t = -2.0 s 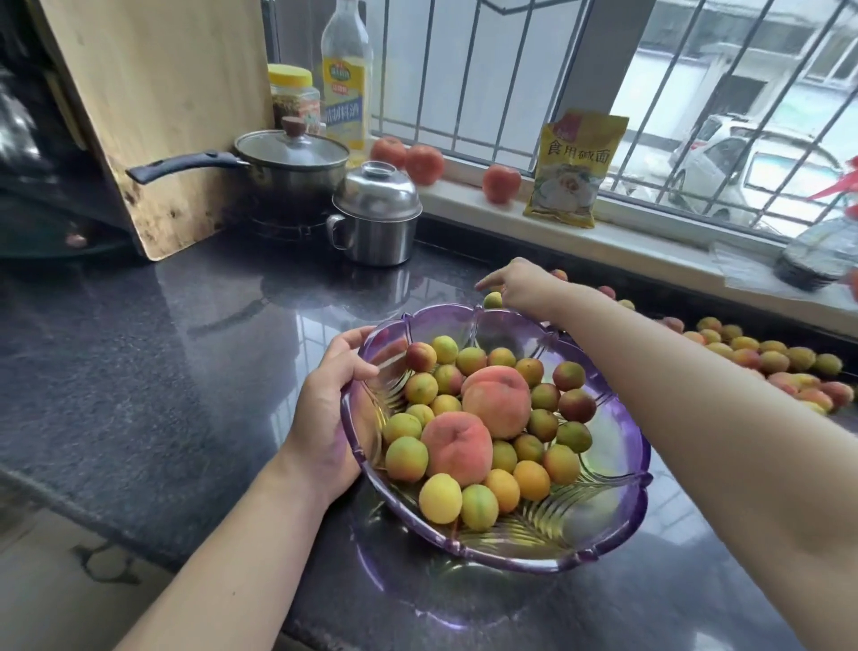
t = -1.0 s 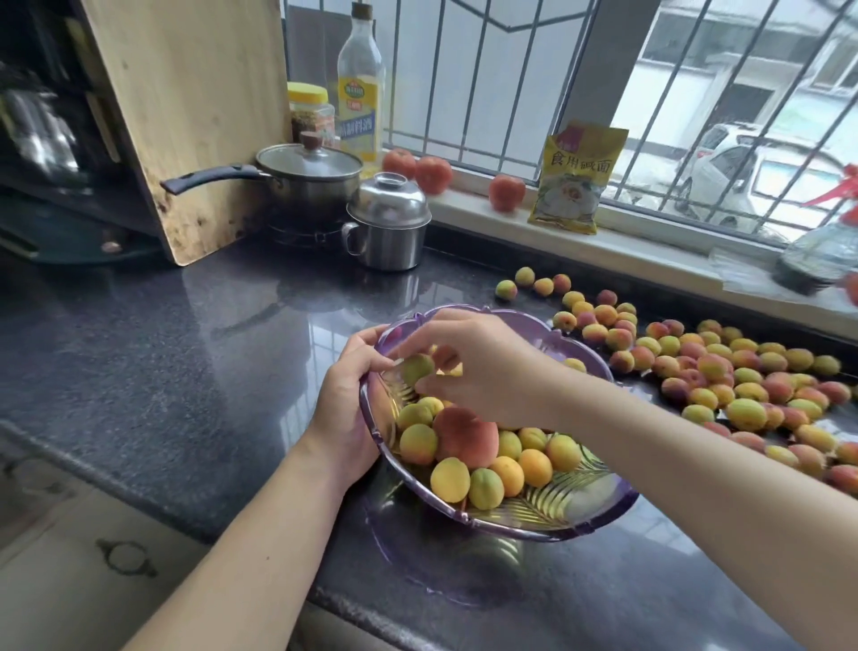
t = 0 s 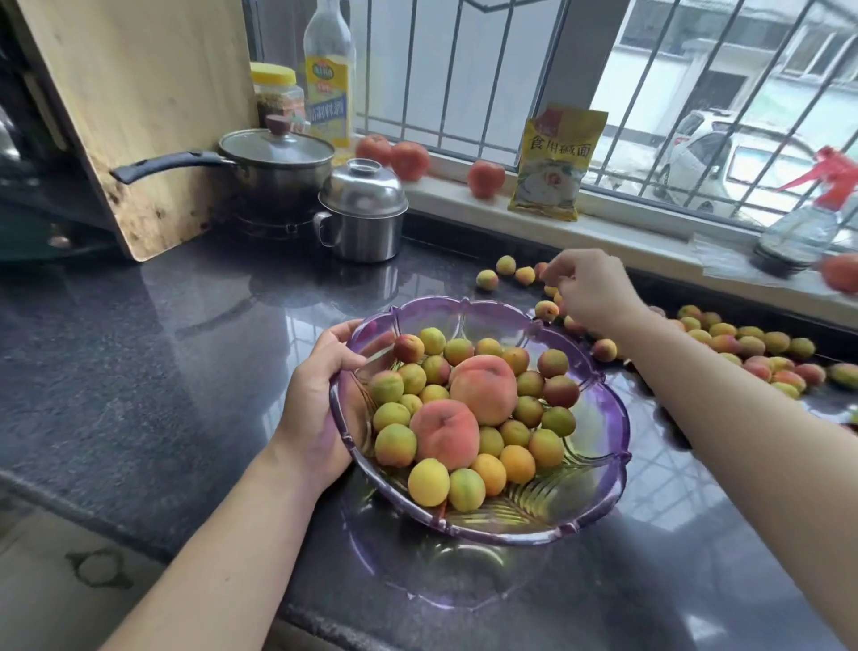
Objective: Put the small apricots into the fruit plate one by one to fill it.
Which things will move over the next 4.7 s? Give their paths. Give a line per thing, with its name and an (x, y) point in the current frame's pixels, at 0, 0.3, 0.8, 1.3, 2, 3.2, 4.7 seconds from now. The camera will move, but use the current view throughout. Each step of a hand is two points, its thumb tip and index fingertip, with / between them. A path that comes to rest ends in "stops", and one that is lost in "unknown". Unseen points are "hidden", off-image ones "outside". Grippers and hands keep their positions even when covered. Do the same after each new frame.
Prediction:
small green apricot with red blush: (546, 311) (544, 309) (517, 248) (389, 348) (386, 355) stops
small yellow-green apricot: (487, 281) (487, 281) (487, 281) (487, 281) (487, 281) (510, 253) (368, 395)
left hand: (366, 358)/(376, 322) (367, 355)/(379, 320) (366, 355)/(379, 323) (368, 355)/(381, 320) (369, 359)/(381, 322) (371, 357)/(385, 325) (360, 337)/(382, 323)
right hand: (569, 282)/(542, 278) (548, 313)/(530, 290) (507, 248)/(494, 231) (391, 360)/(376, 330) (404, 337)/(384, 328) (502, 266)/(495, 243) (611, 304)/(593, 298)

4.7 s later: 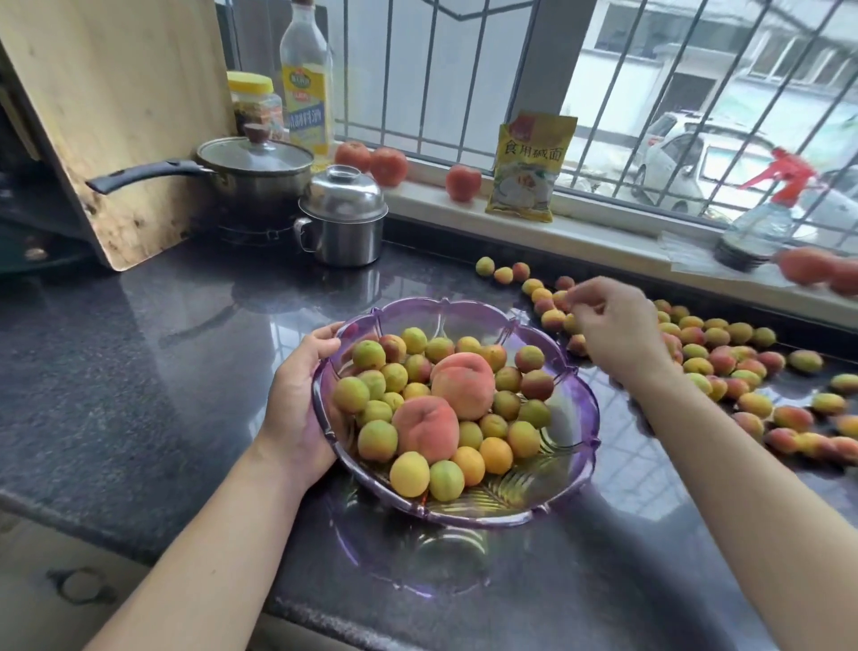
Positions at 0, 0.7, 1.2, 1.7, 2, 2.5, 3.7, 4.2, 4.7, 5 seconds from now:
red and yellow apricot: (578, 345) (580, 348) (589, 352) (392, 393) (379, 458) stops
yellow apricot with pink blush: (552, 321) (552, 321) (552, 321) (552, 321) (552, 321) (552, 321) (563, 299) (375, 389) (350, 417) (352, 419)
right hand: (582, 301)/(565, 296) (576, 348)/(583, 340) (581, 352)/(585, 336) (396, 405)/(366, 366) (378, 478)/(350, 447) (393, 463)/(376, 446) (555, 300)/(556, 278) (367, 398)/(354, 369) (343, 413)/(353, 394) (476, 302)/(466, 302)

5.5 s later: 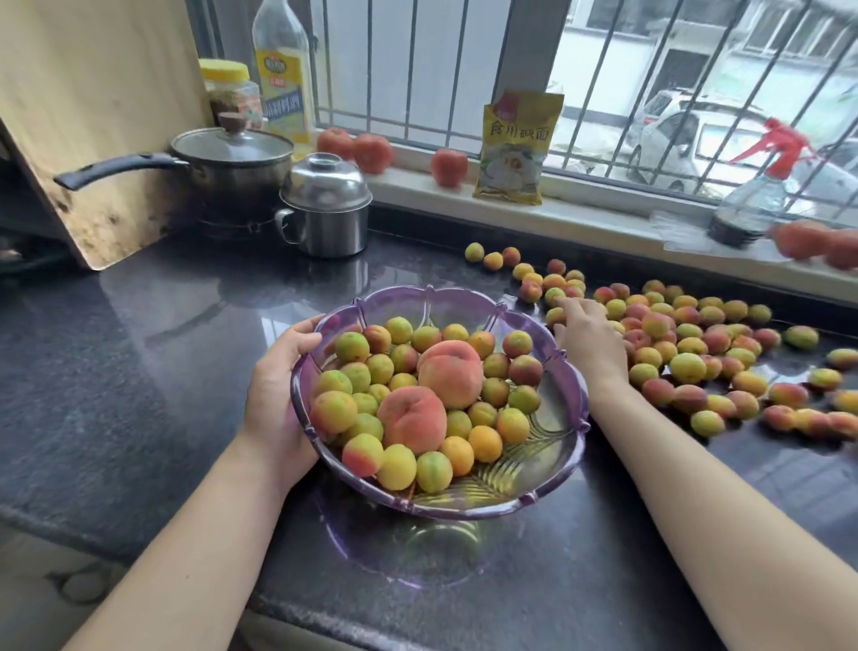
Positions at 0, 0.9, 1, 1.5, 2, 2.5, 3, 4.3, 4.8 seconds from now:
yellow-green apricot with orange blush: (556, 318) (488, 418) (485, 454) (471, 474) (503, 474) stops
orange-red apricot: (578, 328) (578, 328) (578, 328) (578, 328) (578, 328) (579, 321) (578, 322) (528, 450) (528, 450)
small yellow-green apricot: (706, 423) (706, 423) (706, 423) (706, 423) (706, 423) (706, 423) (706, 423) hidden (724, 431)
left hand: (325, 335)/(348, 314) (324, 334)/(353, 320) (325, 333)/(353, 321) (325, 333)/(357, 322) (324, 335)/(351, 320) (324, 335)/(350, 318) (323, 334)/(351, 321) (323, 333)/(357, 323) (329, 340)/(382, 331)
right hand: (560, 324)/(558, 297) (485, 425)/(460, 407) (478, 466)/(456, 438) (472, 479)/(454, 454) (602, 317)/(582, 308) (584, 333)/(586, 320) (570, 321)/(582, 293) (526, 380)/(524, 384) (722, 416)/(731, 419)

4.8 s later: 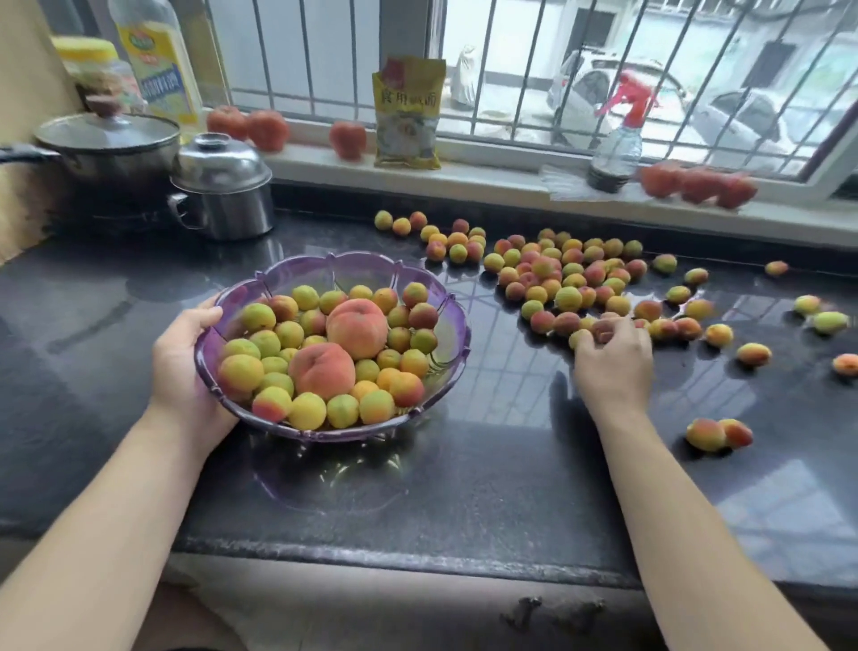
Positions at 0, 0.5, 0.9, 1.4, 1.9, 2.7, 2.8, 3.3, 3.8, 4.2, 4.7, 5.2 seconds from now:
purple glass fruit bowl: (332, 346) (388, 355) (397, 355) (393, 355) (398, 356) (388, 357) (387, 356) (386, 357) (431, 382) stops
small yellow-green apricot: (582, 341) (592, 338) (566, 309) (497, 363) (500, 373) stops
red and green apricot: (542, 322) (542, 322) hidden hidden hidden (541, 318) (539, 319) (551, 324) (501, 319) (501, 334) stops
left hand: (226, 309)/(273, 293) (261, 336)/(292, 318) (260, 334)/(293, 313) (265, 327)/(299, 312) (267, 330)/(305, 315) (265, 338)/(280, 311) (267, 342)/(278, 311) (276, 342)/(284, 311) (299, 344)/(311, 334) (299, 344)/(309, 339) (297, 344)/(315, 305) (299, 348)/(317, 307)
right hand: (586, 332)/(595, 333) (577, 329)/(574, 318) (536, 314)/(538, 290) (471, 358)/(478, 352) (474, 326)/(474, 328) (531, 322)/(544, 315) (534, 320)/(540, 316) (542, 336)/(537, 328) (491, 328)/(492, 312) (484, 324)/(501, 325) (636, 343)/(620, 344) (676, 432)/(684, 412)

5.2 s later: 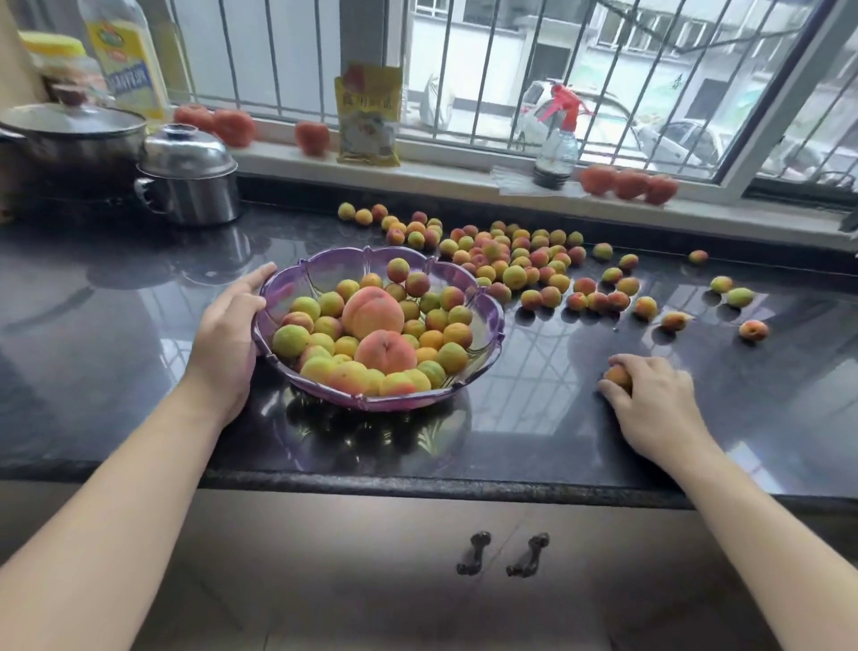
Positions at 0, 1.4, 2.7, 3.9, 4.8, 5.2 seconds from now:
yellow-green apricot with orange blush: (618, 378) (463, 330) (447, 370) stops
red and yellow apricot: hidden hidden (551, 331) (468, 349) (468, 357) (468, 357)
right hand: (604, 382)/(612, 366) (462, 341)/(436, 331) (537, 337)/(541, 312) (460, 352)/(445, 343) (538, 292)/(537, 280) (522, 298)/(526, 276)

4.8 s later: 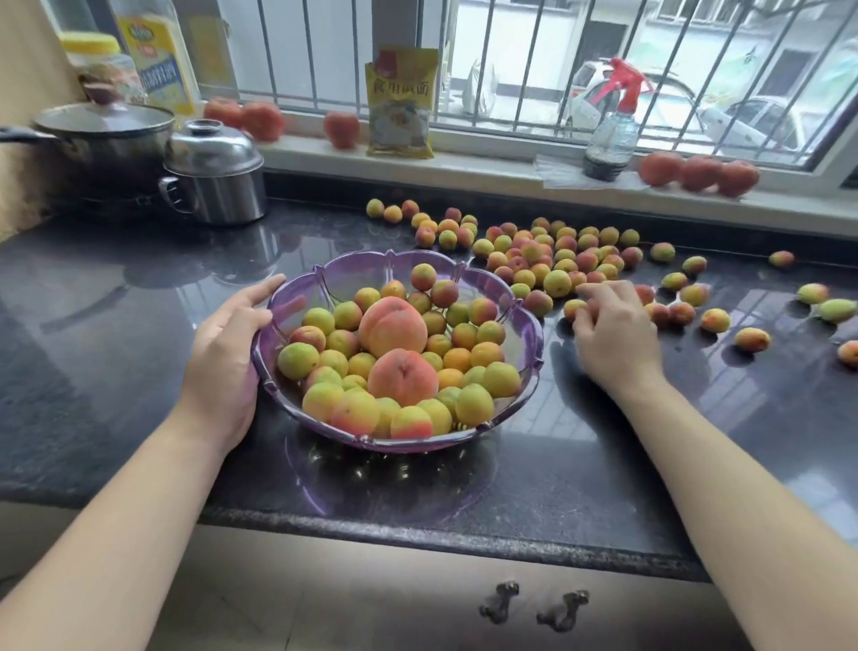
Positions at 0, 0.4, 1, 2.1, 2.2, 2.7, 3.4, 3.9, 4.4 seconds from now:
yellow-orange apricot: (575, 310) (574, 311) (508, 337) (507, 361) stops
orange-red apricot: hidden hidden hidden hidden hidden (596, 306) (510, 325) (510, 334) (510, 334)
right hand: (585, 304)/(584, 289) (565, 310)/(571, 284) (509, 346)/(487, 329) (597, 302)/(611, 289) (588, 301)/(605, 285) (585, 300)/(597, 293) (502, 331)/(487, 315) (526, 269)/(511, 263) (524, 304)/(537, 293)

